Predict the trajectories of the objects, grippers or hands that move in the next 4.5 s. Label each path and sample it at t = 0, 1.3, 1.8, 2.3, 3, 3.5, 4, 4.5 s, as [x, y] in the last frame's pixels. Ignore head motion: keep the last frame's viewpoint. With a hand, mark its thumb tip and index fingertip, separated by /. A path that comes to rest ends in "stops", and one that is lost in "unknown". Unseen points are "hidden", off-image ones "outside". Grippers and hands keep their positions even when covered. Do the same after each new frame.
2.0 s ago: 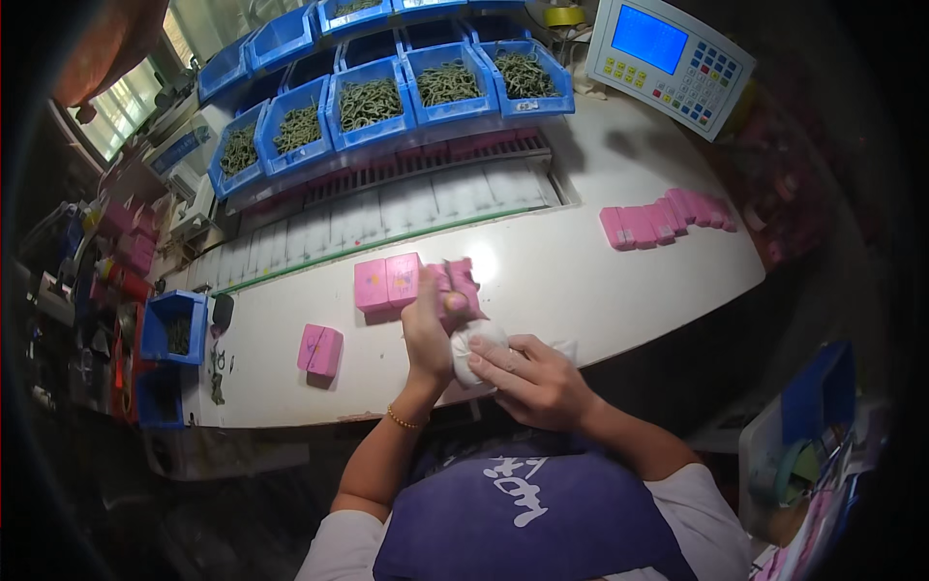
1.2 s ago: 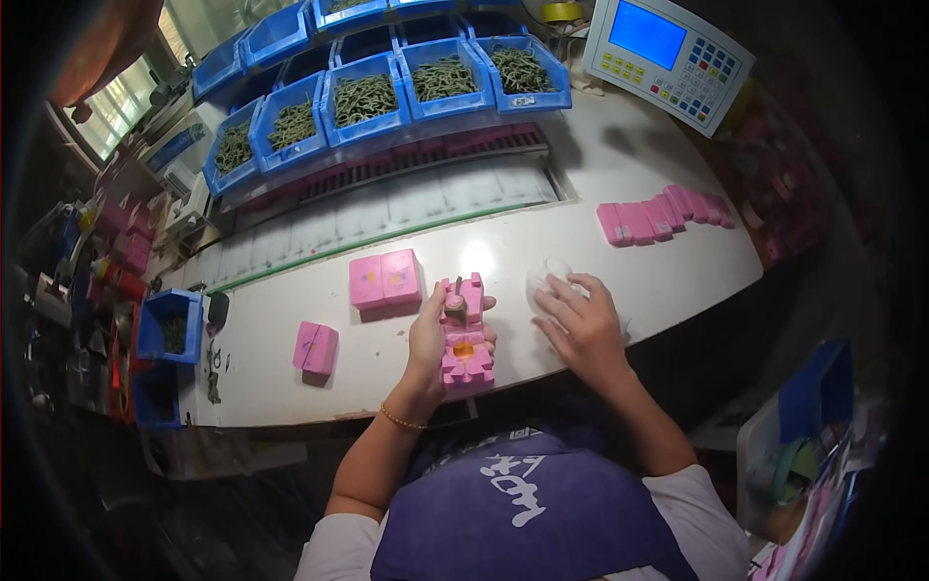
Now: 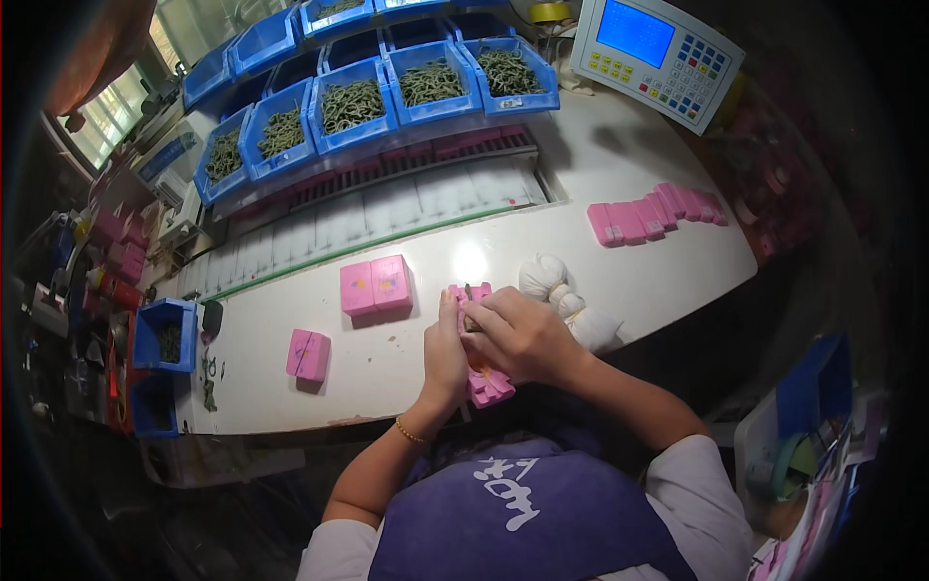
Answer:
pink two-part rubber mold: [480, 356] [464, 337] [436, 327] [453, 348] [450, 316] [447, 332] [455, 336] [465, 327]
white tied cloth powder bag: [568, 302] [568, 302] [552, 298] [481, 308] [493, 366] [602, 274] stops
green wax ring with stem: [470, 317] [486, 316] [523, 341] stops
left hand: [441, 292]/[486, 312] [431, 287]/[465, 312] [406, 278]/[441, 301] [418, 279]/[463, 296] [410, 287]/[447, 294] [393, 290]/[451, 288] [413, 309]/[449, 307] [438, 337]/[427, 320]
right hand: [474, 343]/[469, 305] [509, 279]/[502, 267] [560, 304]/[550, 269] [510, 330]/[469, 316] [523, 390]/[477, 351] [511, 394]/[478, 352] [458, 382]/[436, 354] [480, 322]/[466, 295]

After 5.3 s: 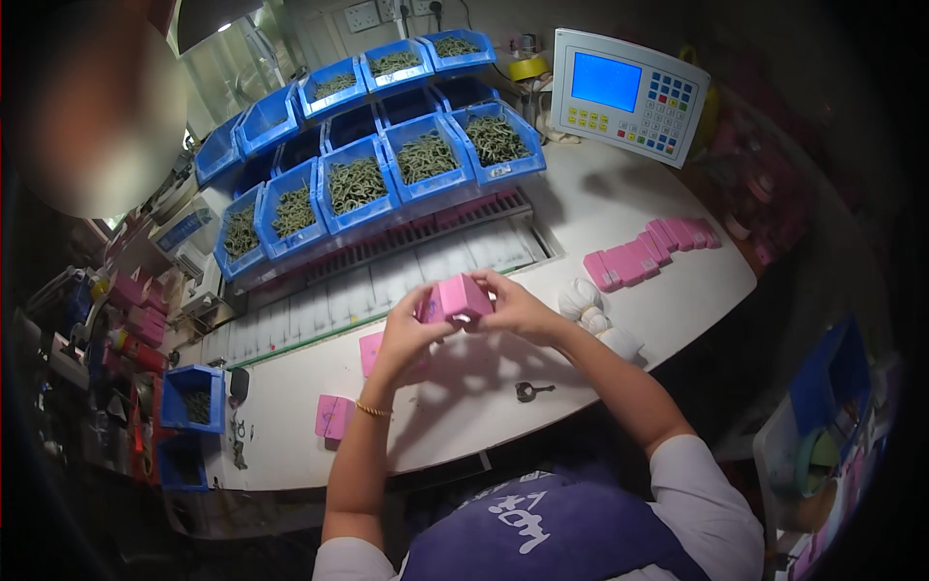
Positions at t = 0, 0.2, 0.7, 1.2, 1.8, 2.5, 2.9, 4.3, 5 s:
pink two-part rubber mold: [456, 299] [415, 265] [422, 233] [413, 239] stops
green wax ring with stem: [530, 391] [530, 391] [530, 391] [530, 391] [530, 391] [524, 387] [522, 391] [480, 434] [474, 432]
small pink mold block: [332, 417] [332, 417] [332, 417] [332, 417] [332, 417] [318, 347] [368, 257] stops
left hand: [455, 325]/[438, 292] [419, 287]/[405, 257] [411, 249]/[401, 228] [415, 252]/[400, 225] [360, 314]/[347, 291] [334, 356]/[318, 344] [377, 269]/[360, 248] [485, 448]/[478, 419] [470, 441]/[474, 418]
right hand: [469, 329]/[453, 282] [426, 289]/[417, 250] [426, 252]/[425, 235] [423, 251]/[425, 229] [499, 345]/[490, 318] [529, 397]/[526, 376] [527, 401]/[525, 379] [501, 441]/[501, 427] [505, 441]/[503, 428]

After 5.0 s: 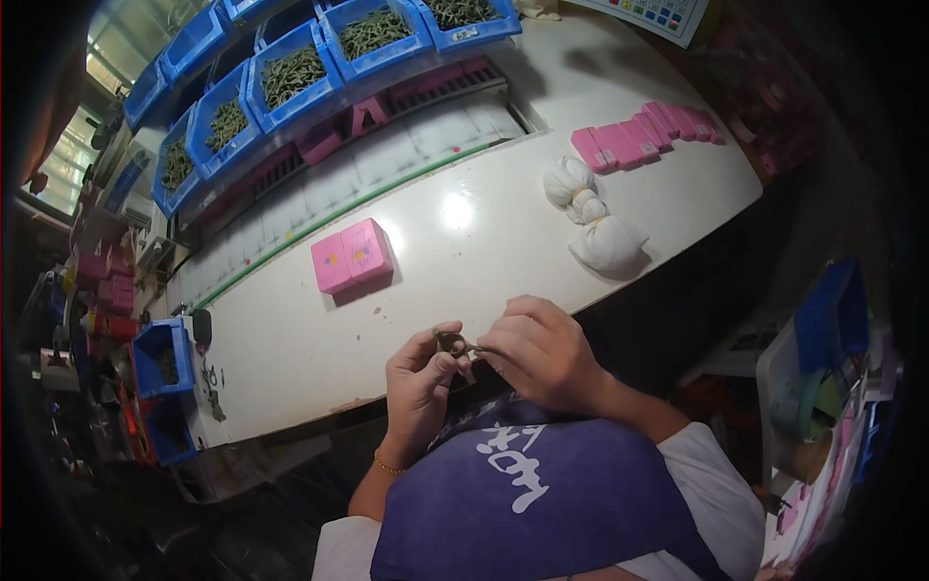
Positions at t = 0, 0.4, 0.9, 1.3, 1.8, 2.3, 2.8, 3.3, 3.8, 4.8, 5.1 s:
green wax ring with stem: [454, 347] [462, 346] [451, 347] [450, 352] [462, 360] [468, 365] [464, 357] [441, 354] [438, 357] [446, 360] [446, 359]
left hand: [451, 356]/[454, 325] [443, 346]/[466, 331] [466, 359]/[451, 327] [467, 364]/[448, 326] [465, 369]/[459, 332] [473, 373]/[466, 335] [482, 375]/[464, 331] [448, 367]/[439, 333] [452, 370]/[434, 335] stops
right hand: [493, 355]/[489, 339] [485, 361]/[499, 358] [457, 390]/[466, 383] [478, 366]/[472, 360] [475, 361]/[466, 359] [478, 360]/[469, 363] [472, 349]/[469, 354] [454, 393]/[454, 385] [455, 354]/[444, 351] stops

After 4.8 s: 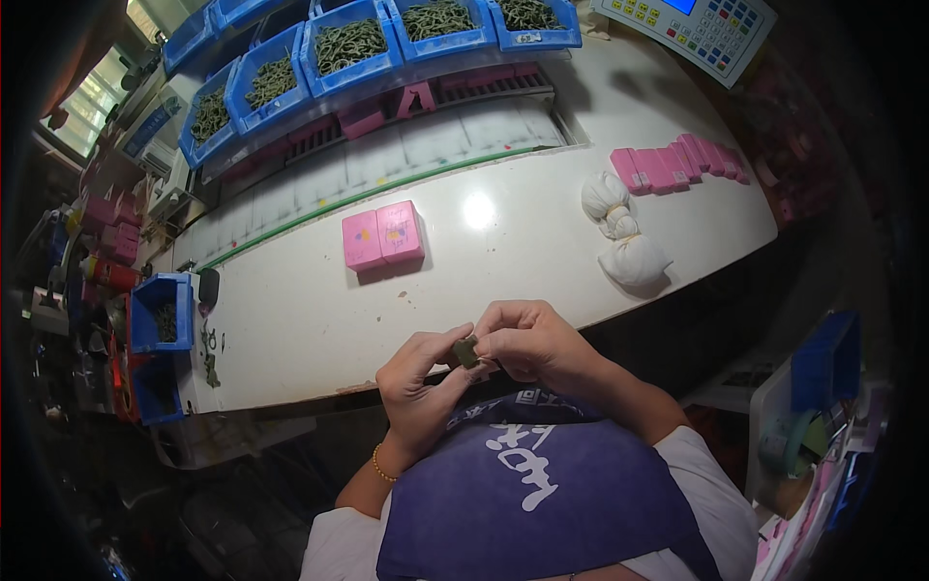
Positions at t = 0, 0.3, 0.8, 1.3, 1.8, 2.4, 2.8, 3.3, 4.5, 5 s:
green wax ring with stem: [467, 353] [466, 352] [466, 350] [435, 350] [430, 356] [445, 361] [448, 364] [448, 366] [450, 360] [456, 359]
left hand: [479, 364]/[468, 328] [481, 365]/[468, 330] [482, 365]/[469, 328] [458, 365]/[441, 325] [452, 368]/[435, 329] [460, 378]/[451, 345] [463, 379]/[452, 346] [455, 378]/[447, 343] [456, 380]/[455, 337] [468, 379]/[459, 341]
right hand: [480, 342]/[478, 346] [480, 341]/[478, 346] [480, 341]/[476, 344] [481, 358]/[480, 357] [467, 381]/[461, 368] [470, 358]/[460, 332] [472, 359]/[460, 334] [469, 365]/[457, 338] [484, 352]/[473, 328] [474, 351]/[469, 333]

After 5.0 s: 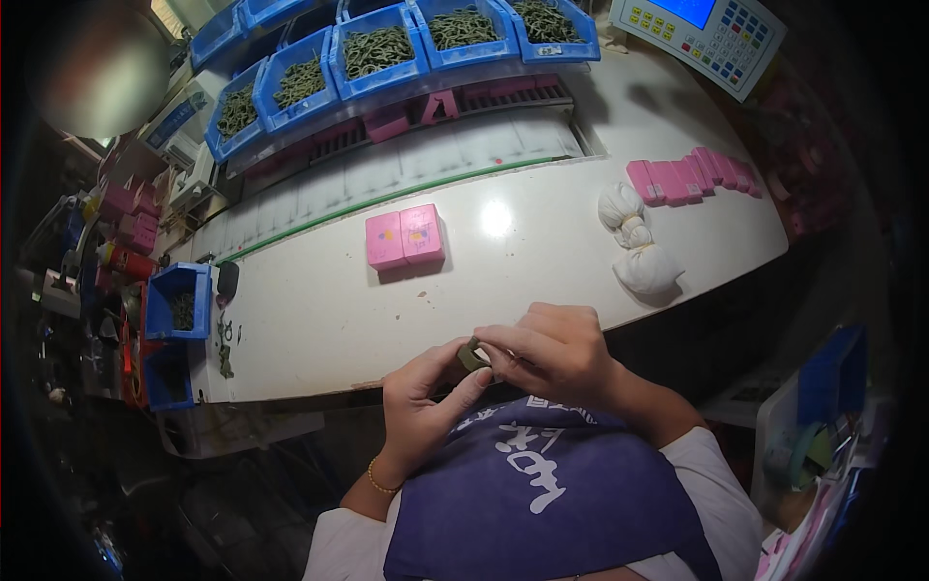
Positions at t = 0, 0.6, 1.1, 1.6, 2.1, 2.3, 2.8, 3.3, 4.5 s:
left hand: [484, 377]/[477, 340] [480, 371]/[474, 330] [484, 375]/[471, 321] [474, 366]/[466, 324] [473, 365]/[469, 327] [471, 366]/[473, 327] [473, 372]/[478, 332] [481, 373]/[482, 335] [487, 376]/[490, 341]
right hand: [491, 349]/[488, 331] [508, 339]/[495, 317] [496, 361]/[494, 344] [497, 366]/[493, 348] [498, 367]/[494, 353] [500, 366]/[498, 355] [505, 364]/[500, 359] [503, 378]/[497, 343] [510, 384]/[495, 346]

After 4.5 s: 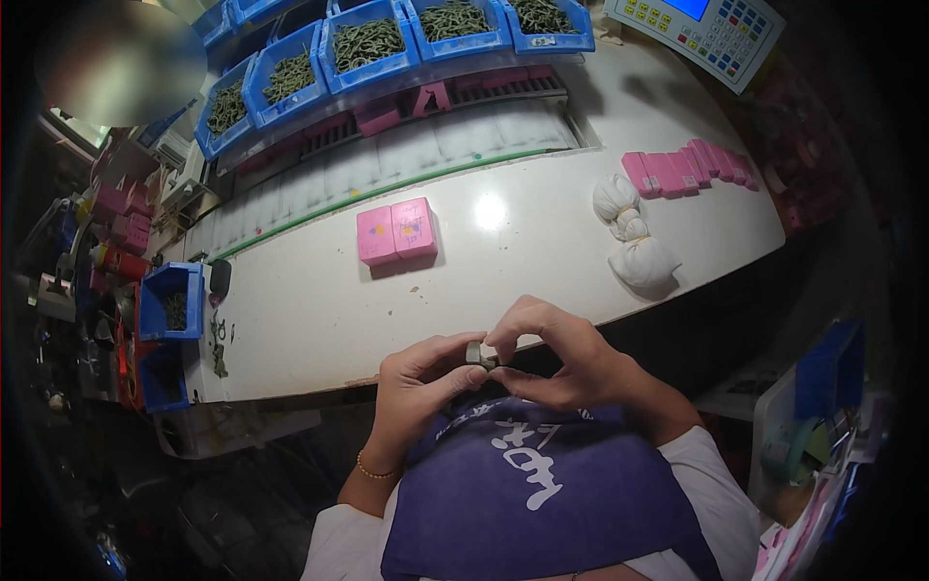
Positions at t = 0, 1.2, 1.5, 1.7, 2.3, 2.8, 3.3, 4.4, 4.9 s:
green wax ring with stem: [479, 356] [482, 336] [489, 340] [499, 348] [479, 332] [375, 251] [302, 237] [289, 90] hidden
left hand: [481, 372]/[483, 336] [496, 358]/[481, 315] [492, 358]/[486, 319] [498, 365]/[496, 327] [491, 352]/[481, 313] [394, 258]/[385, 235] [320, 232]/[305, 218] [304, 91]/[298, 83] [299, 31]/[284, 40]
right hand: [504, 380]/[488, 342] [494, 341]/[474, 339] [500, 340]/[495, 341] [504, 347]/[504, 347] [525, 295]/[512, 284] [537, 292]/[545, 308] [444, 314]/[480, 318] [385, 317]/[415, 313] [382, 316]/[409, 317]

